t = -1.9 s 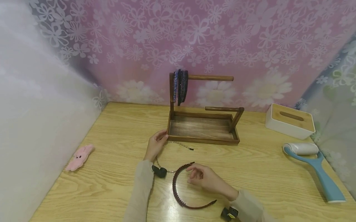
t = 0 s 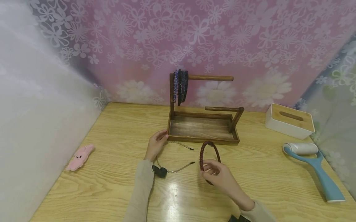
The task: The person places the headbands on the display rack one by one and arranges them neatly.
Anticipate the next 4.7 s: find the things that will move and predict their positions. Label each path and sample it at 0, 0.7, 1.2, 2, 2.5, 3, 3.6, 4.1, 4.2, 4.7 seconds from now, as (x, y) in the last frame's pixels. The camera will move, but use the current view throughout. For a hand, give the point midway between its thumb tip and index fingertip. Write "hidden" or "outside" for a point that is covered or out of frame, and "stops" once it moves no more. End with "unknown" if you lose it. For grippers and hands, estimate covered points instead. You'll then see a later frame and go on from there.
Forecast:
dark red toothed headband: (206, 151) (227, 136) (245, 120) (252, 82) (237, 80) (208, 82) (192, 85) stops
right hand: (204, 167) (231, 141) (246, 123) (252, 91) (237, 87) (212, 87) (198, 88) (196, 91) (196, 93) (195, 116)

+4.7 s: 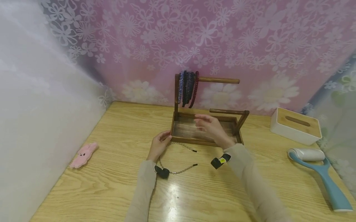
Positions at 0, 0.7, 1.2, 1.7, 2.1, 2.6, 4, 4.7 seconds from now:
thin gold headband: (161, 155) (161, 155) (174, 159) (191, 162) (199, 160) (233, 147) (257, 93) (223, 84)
right hand: (199, 118) (179, 166) (188, 180) (209, 187) (213, 181) (234, 155) (254, 99) (224, 89)

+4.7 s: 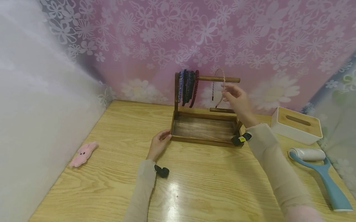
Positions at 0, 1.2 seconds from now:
thin gold headband: (223, 83) (200, 86)
right hand: (224, 88) (206, 102)

